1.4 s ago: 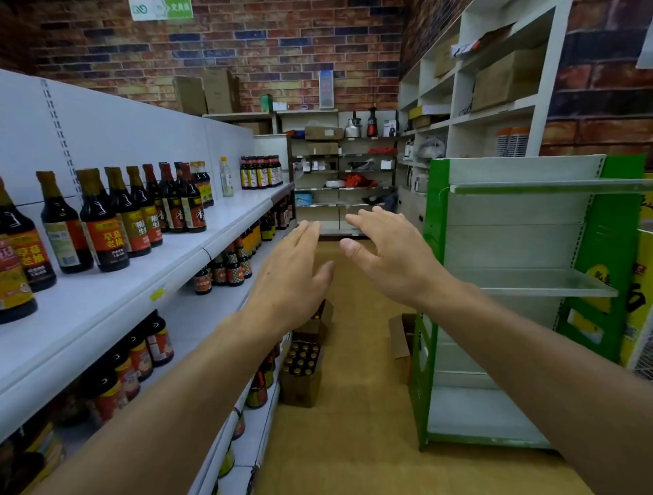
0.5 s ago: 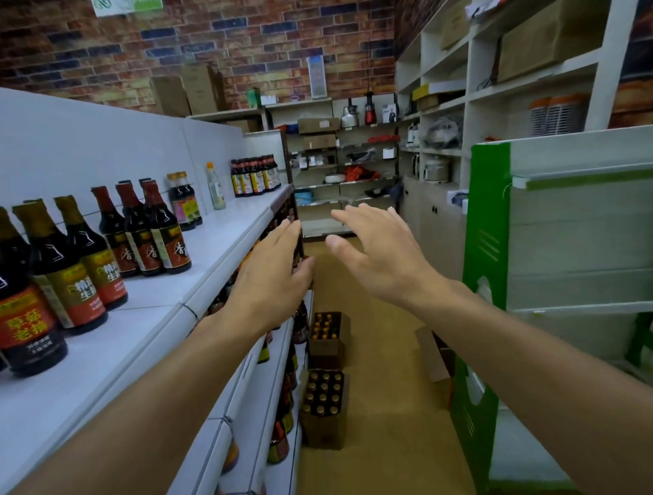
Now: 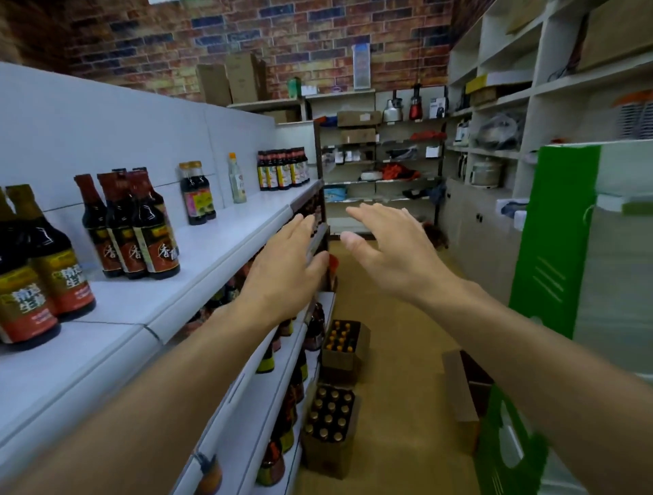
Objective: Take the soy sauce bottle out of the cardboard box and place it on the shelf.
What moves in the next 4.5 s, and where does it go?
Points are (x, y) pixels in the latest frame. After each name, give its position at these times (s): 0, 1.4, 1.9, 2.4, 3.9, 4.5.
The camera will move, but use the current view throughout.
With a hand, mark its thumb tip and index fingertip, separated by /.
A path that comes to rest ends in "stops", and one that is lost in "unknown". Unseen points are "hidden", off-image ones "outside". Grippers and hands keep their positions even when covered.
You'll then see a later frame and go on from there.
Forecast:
left hand: (328, 250)/(316, 219) (323, 194)/(315, 179) (322, 194)/(317, 186) (315, 219)/(313, 217) (320, 353)/(319, 352) (332, 421)/(329, 418)
right hand: (344, 229)/(345, 201) (327, 185)/(326, 176) (321, 186)/(316, 182) (312, 215)/(306, 213) (326, 338)/(324, 343) (340, 414)/(338, 415)

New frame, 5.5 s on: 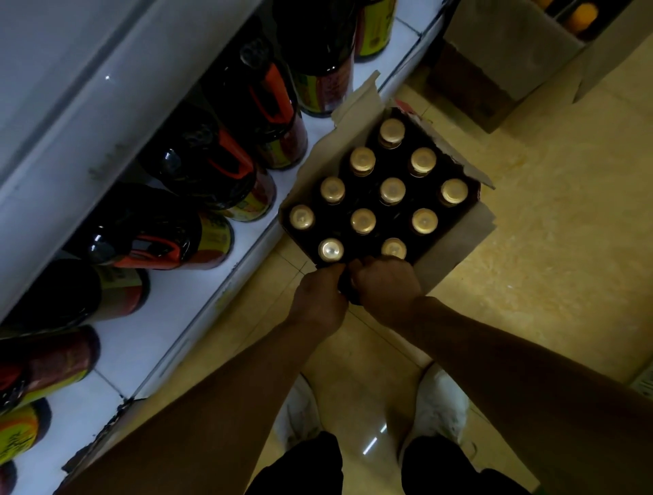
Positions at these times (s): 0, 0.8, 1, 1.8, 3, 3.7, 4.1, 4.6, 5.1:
left hand: (344, 290)/(351, 273) (460, 247)/(427, 189) unknown
right hand: (352, 277)/(353, 264) (408, 197)/(413, 136) unknown

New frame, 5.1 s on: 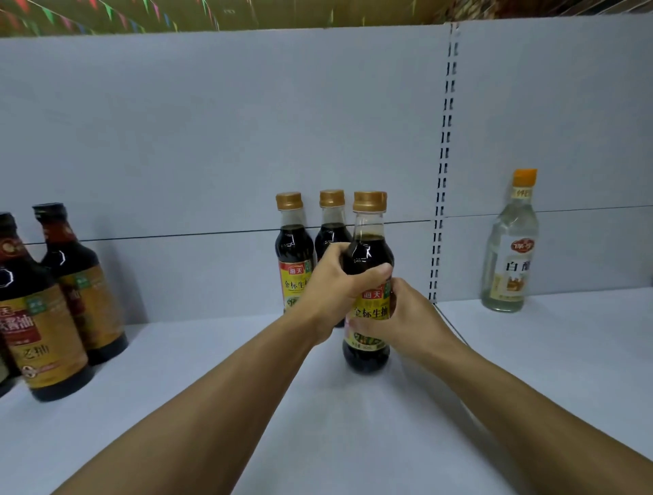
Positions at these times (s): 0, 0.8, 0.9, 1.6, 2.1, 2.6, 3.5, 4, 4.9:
gold-capped soy sauce bottle: (367, 286) (375, 262) (374, 262) (374, 260) (372, 259) (372, 259) (360, 271) (360, 271) hidden
left hand: (387, 269)/(368, 250) (374, 325)/(369, 290) (376, 324)/(368, 289) (380, 331)/(371, 296) (376, 332)/(357, 295) (373, 334)/(354, 296) (323, 423)/(336, 363) outside outside
right hand: (347, 321)/(366, 289) (362, 294)/(370, 271) (363, 294)/(370, 271) (364, 288)/(378, 265) (356, 289)/(379, 263) (354, 295)/(377, 269) (295, 370)/(302, 354) outside outside

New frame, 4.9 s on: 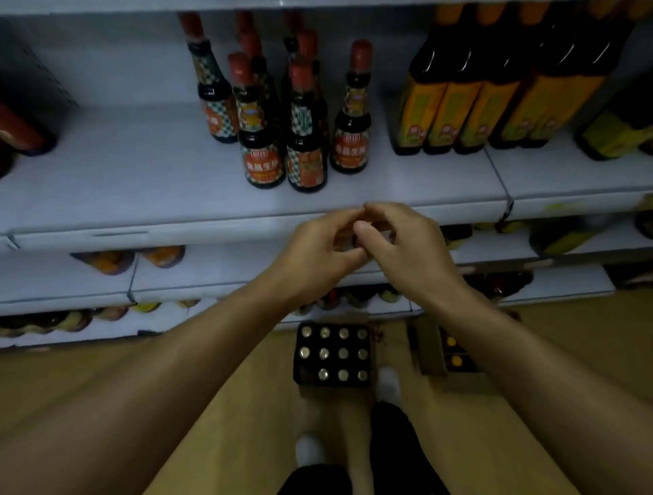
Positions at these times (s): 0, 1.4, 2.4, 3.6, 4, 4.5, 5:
gold-capped soy sauce bottle: (305, 353) (305, 353) (301, 358) (267, 332) (221, 328) (151, 287) (39, 52)
left hand: (374, 245)/(385, 209) (308, 373)/(305, 367) (304, 363)/(304, 361) (278, 334)/(278, 325) (251, 315)/(247, 298) (194, 241)/(178, 224) outside
right hand: (359, 220)/(360, 202) (314, 360)/(315, 353) (302, 357)/(302, 352) (262, 327)/(263, 310) (212, 310)/(219, 283) (98, 215)/(98, 135) unknown

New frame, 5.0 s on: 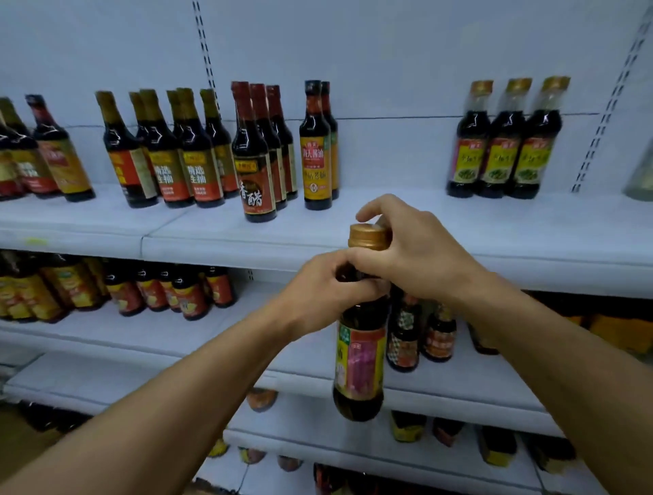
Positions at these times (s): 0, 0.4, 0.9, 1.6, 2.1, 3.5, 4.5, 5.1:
gold-capped soy sauce bottle: (362, 327) (412, 244) (470, 169) (483, 140) (453, 153) (427, 153) (432, 155) (432, 155)
left hand: (382, 285)/(384, 275) (445, 166)/(443, 175) (497, 175)/(485, 155) (513, 174)/(490, 146) (472, 183)/(459, 158) (430, 174)/(438, 156) (456, 170)/(452, 155) (463, 195)/(448, 175)
right hand: (347, 250)/(355, 214) (406, 129)/(419, 99) (493, 41)/(505, 30) (498, 32)/(524, 22) (479, 174)/(463, 175) (438, 188)/(437, 170) (460, 169)/(452, 177) (462, 187)/(456, 180)

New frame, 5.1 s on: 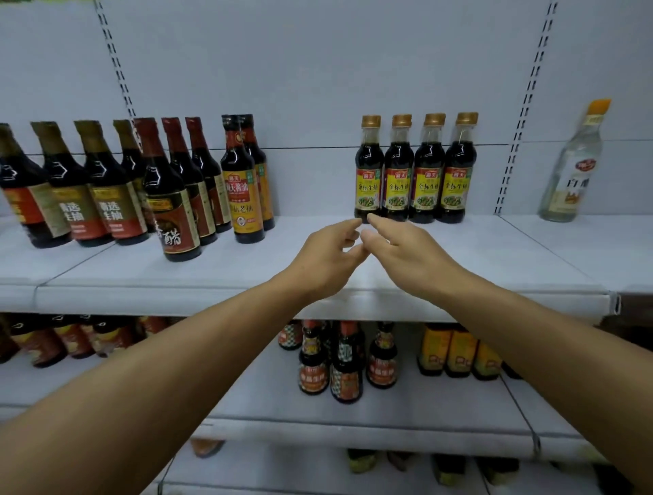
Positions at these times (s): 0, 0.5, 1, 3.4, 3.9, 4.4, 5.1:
left hand: (371, 236)/(361, 214) (360, 297)/(370, 272) (353, 431)/(357, 415) unknown
right hand: (367, 229)/(368, 219) (350, 285)/(349, 256) (353, 429)/(348, 402) outside outside outside outside

